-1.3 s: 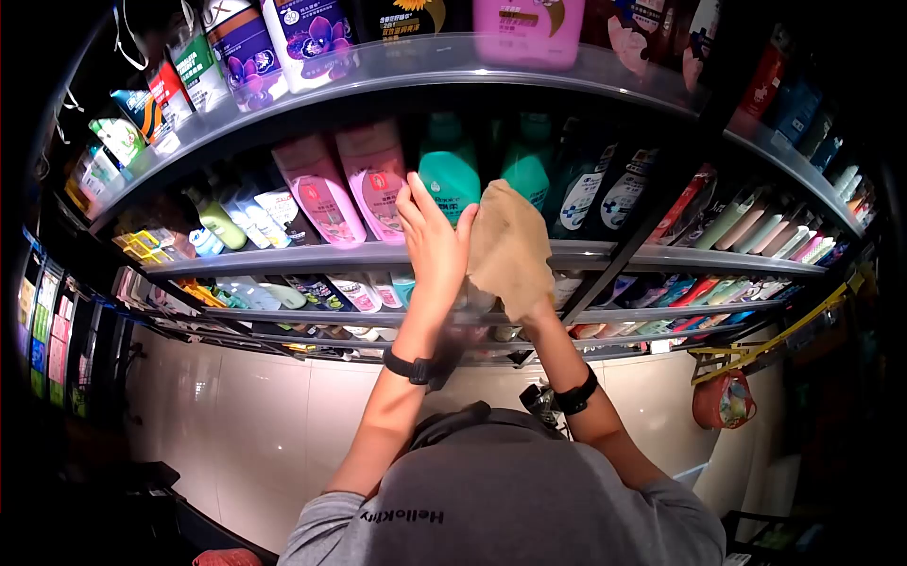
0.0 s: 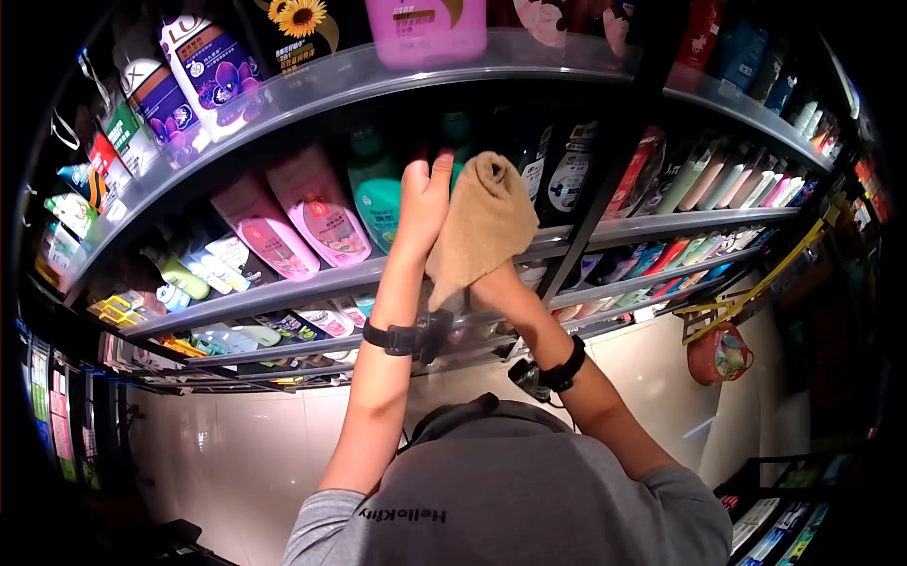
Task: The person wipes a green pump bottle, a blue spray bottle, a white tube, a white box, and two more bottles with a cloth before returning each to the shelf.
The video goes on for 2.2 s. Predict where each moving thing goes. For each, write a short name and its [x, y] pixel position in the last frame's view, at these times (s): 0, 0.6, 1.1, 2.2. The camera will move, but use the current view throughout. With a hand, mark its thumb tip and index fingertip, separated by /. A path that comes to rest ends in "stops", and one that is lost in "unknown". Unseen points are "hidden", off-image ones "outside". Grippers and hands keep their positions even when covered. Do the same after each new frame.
tan cleaning cloth: [483, 226] [522, 230] [515, 237] [430, 225]
left hand: [449, 147]/[443, 168] [475, 151]/[442, 139] [478, 166]/[440, 150] [387, 175]/[352, 171]
right hand: [444, 236]/[459, 191] [478, 252]/[491, 209] [469, 263]/[507, 201] [411, 251]/[421, 201]

